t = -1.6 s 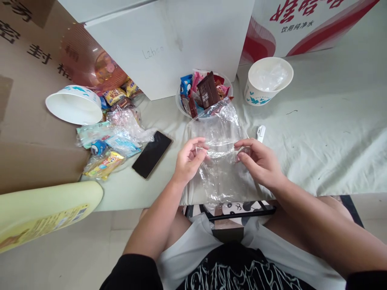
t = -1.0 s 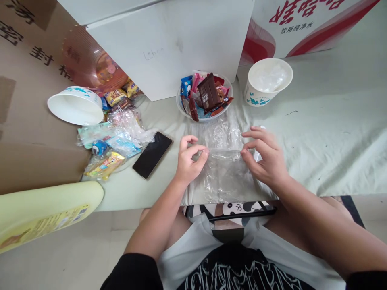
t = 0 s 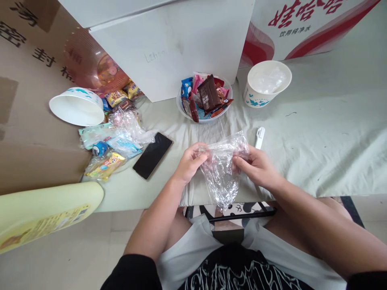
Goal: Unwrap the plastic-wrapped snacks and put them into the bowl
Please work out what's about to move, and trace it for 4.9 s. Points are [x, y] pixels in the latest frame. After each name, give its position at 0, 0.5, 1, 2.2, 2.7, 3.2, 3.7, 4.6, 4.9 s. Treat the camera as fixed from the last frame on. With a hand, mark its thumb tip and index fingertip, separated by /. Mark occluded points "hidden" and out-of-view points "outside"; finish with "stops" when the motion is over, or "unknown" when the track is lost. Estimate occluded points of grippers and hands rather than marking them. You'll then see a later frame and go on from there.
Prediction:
clear plastic wrap: [223, 165] [223, 163] [222, 162] [228, 148] [251, 101] hidden hidden hidden hidden
clear plastic wrap: [130, 126] [130, 126] [130, 126] [130, 126] [130, 126] [130, 126] [130, 126] [124, 136] [140, 136]
white utility knife: [260, 138] [260, 138] [260, 138] [260, 138] [260, 138] [260, 138] [259, 156] [133, 126] [137, 122]
left hand: [212, 154]/[209, 151] [211, 151]/[208, 151] [210, 148]/[207, 151] [205, 154]/[201, 149] [253, 96]/[244, 101] [264, 91]/[270, 91] [227, 142]/[228, 143] [123, 158]/[124, 165] [132, 154]/[132, 161]
right hand: [231, 158]/[234, 163] [231, 155]/[237, 160] [231, 155]/[237, 159] [235, 153]/[244, 153] [281, 129]/[274, 133] [300, 117]/[294, 124] [265, 147]/[248, 145] [144, 137]/[147, 133] [153, 133]/[156, 129]

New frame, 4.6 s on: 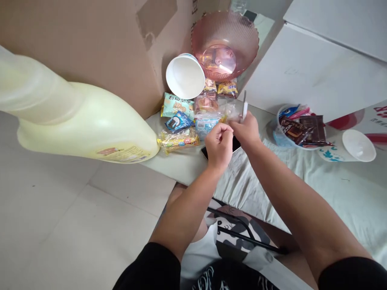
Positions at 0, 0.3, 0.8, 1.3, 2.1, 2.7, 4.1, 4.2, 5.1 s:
clear plastic wrap: [232, 111] [274, 123] [292, 160] [291, 160] [279, 163] [287, 170] [353, 143] [362, 143] [362, 143]
white utility knife: [245, 109] [306, 115] [325, 169] [325, 171] [325, 174] [326, 176] outside outside [341, 184]
left hand: [229, 130]/[231, 137] [238, 131]/[240, 137] [297, 171]/[279, 161] [298, 167]/[275, 164] [285, 167]/[286, 174] [293, 174]/[286, 165] outside outside [214, 134]/[209, 109]
right hand: [230, 121]/[238, 120] [271, 127]/[274, 125] [310, 160]/[295, 162] [294, 167]/[298, 164] unknown

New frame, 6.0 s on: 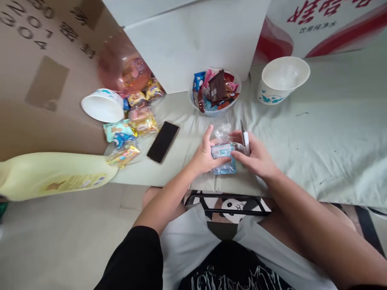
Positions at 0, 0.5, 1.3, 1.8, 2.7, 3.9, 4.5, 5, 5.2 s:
white utility knife: [246, 140] [250, 135] [236, 132] [247, 136] [226, 144] [270, 123] stops
light blue snack packet: [223, 157] [226, 144] [219, 127] [221, 130] [205, 123] [225, 150] [226, 134] [228, 132] [228, 132]
red snack packet: hidden [213, 143] [214, 133] [214, 126] hidden [211, 151] [212, 138] [217, 139] [219, 139]
clear plastic wrap: [223, 147] [228, 144] [220, 130] [222, 132] [205, 125] [215, 146] [223, 131] [228, 134] [227, 134]
left hand: [230, 161]/[211, 125] [226, 147]/[221, 129] [216, 139]/[213, 128] [217, 141]/[214, 136] [204, 131]/[191, 124] [199, 134]/[197, 133] [183, 131]/[179, 127] [197, 127]/[189, 123] [198, 125]/[196, 129]
right hand: [230, 153]/[232, 136] [233, 143]/[234, 139] [236, 137]/[230, 137] [233, 144]/[236, 149] [225, 148]/[231, 161] [236, 150]/[228, 146] [270, 134]/[264, 131] [271, 130]/[274, 126] [259, 138]/[267, 136]

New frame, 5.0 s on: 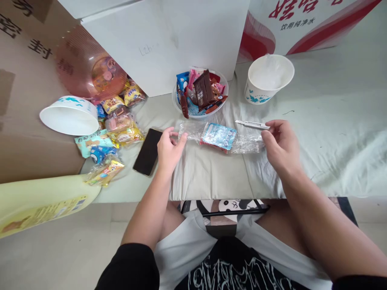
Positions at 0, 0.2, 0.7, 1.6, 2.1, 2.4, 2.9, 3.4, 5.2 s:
light blue snack packet: [219, 136] [219, 136] [214, 138] [222, 147] [223, 145] [221, 145] [223, 147] [216, 141] [196, 103]
red snack packet: [209, 145] [211, 145] [212, 150] [214, 160] [218, 162] [214, 164] [212, 158] [224, 160] [214, 51]
clear plastic wrap: [219, 138] [218, 138] [219, 143] [216, 163] [213, 172] [215, 174] [208, 172] [207, 175] [173, 166]
left hand: [185, 133]/[176, 129] [186, 131]/[184, 135] [184, 146]/[184, 152] [192, 181]/[191, 187] [214, 161]/[212, 148] [207, 147]/[205, 152] [205, 144]/[201, 151] [209, 143]/[205, 149] [170, 142]/[162, 152]
right hand: [262, 132]/[264, 128] [251, 140]/[258, 138] [248, 145]/[253, 151] [231, 167]/[229, 171] [224, 166]/[223, 160] [222, 169]/[213, 155] [224, 160]/[222, 151] [217, 167]/[214, 142] [186, 75]/[198, 54]

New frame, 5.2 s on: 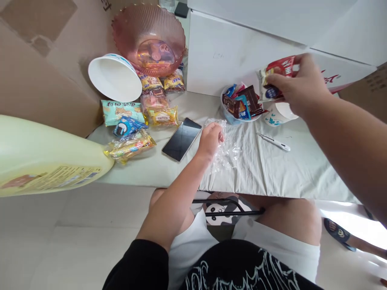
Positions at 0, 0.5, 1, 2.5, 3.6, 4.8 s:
red snack packet: [279, 77] [251, 88] [247, 91] stops
clear plastic wrap: [223, 149] [223, 144] [213, 171] [253, 147] [248, 149] [253, 156]
left hand: [221, 129]/[219, 134] [223, 129]/[221, 135] [241, 151]/[236, 157] [229, 124]/[221, 132] [222, 132]/[221, 131] [243, 127]/[238, 131]
right hand: [256, 84]/[268, 75] [243, 97]/[250, 87] [248, 166]/[234, 132] [281, 138]/[277, 136] [274, 144]/[274, 143] [262, 145]/[256, 152]

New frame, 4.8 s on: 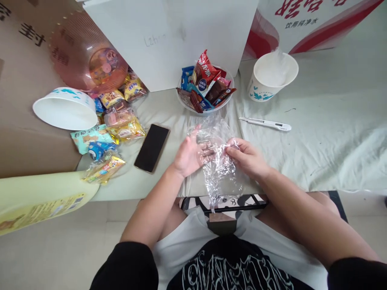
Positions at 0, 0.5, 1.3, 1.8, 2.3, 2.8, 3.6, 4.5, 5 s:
clear plastic wrap: [219, 161] [218, 148] [219, 155] [218, 154] [217, 150] [219, 158] [223, 152] [229, 157] [208, 144]
left hand: [191, 132]/[206, 128] [200, 138]/[196, 126] [188, 132]/[185, 123] [211, 150]/[210, 142] [207, 151]/[210, 145] [212, 152]/[206, 162] [207, 145]/[207, 146] [226, 162]/[224, 152] [213, 146]/[202, 149]
right hand: [226, 147]/[227, 152] [225, 144]/[231, 147] [224, 147]/[229, 148] [225, 149]/[238, 123] [229, 149]/[225, 146] [233, 149]/[235, 151] [241, 146]/[238, 151] [229, 160]/[235, 163] [260, 122]/[256, 127]

